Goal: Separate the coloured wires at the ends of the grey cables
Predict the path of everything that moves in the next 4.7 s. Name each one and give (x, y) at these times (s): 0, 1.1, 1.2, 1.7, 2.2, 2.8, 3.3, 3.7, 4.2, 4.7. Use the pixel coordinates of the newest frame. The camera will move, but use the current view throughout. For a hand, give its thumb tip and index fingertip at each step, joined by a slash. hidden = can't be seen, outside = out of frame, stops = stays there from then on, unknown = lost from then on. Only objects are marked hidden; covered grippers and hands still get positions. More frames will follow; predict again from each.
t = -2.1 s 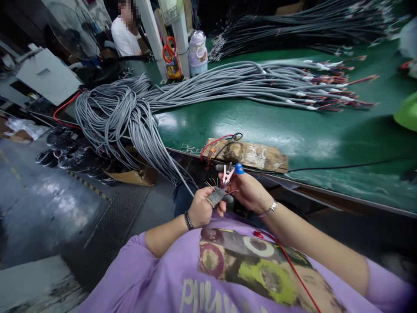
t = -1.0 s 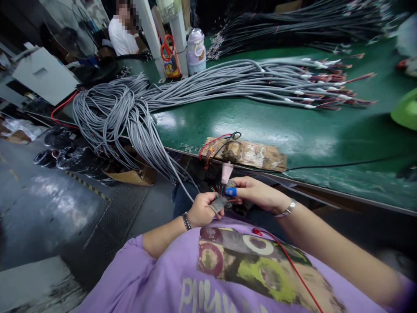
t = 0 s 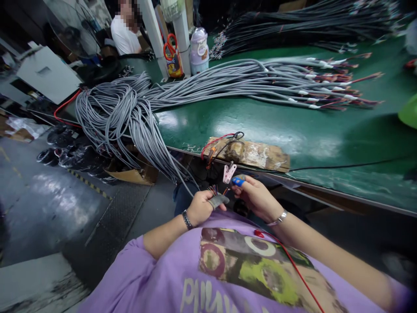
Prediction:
left hand: (227, 199)/(227, 209) (223, 192)/(226, 207) (222, 192)/(223, 207) (227, 198)/(223, 212) (222, 194)/(220, 209) (229, 194)/(234, 205) (228, 190)/(231, 200) stops
right hand: (232, 181)/(235, 185) (223, 190)/(229, 193) (224, 192)/(230, 195) (223, 193)/(222, 192) (222, 188)/(226, 192) (234, 162)/(224, 173) stops

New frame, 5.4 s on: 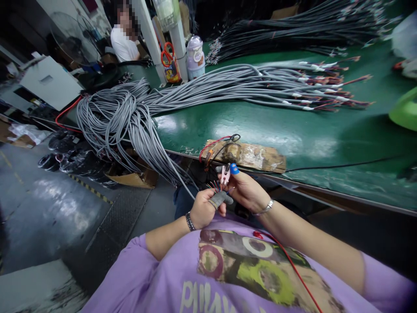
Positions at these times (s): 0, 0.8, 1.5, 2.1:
left hand: (226, 193)/(229, 202) (221, 194)/(223, 205) (225, 195)/(220, 201) (226, 197)/(219, 204)

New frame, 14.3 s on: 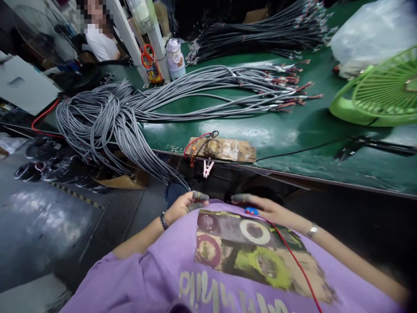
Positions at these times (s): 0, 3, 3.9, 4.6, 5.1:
small bunch of grey cables: (212, 114) (212, 114) (197, 117) (195, 124) (193, 125)
left hand: (207, 210)/(209, 202) (267, 268)/(261, 224) (190, 120)/(191, 109) (188, 130)/(190, 126) (188, 131)/(189, 123)

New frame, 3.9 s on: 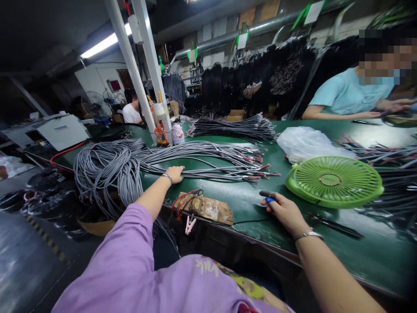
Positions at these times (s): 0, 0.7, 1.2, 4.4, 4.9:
small bunch of grey cables: (189, 175) (185, 181) (184, 181) (159, 265) (144, 245)
left hand: (182, 177)/(184, 169) (180, 184)/(182, 181) (179, 185)/(181, 178) (170, 271)/(177, 262) (162, 241)/(169, 243)

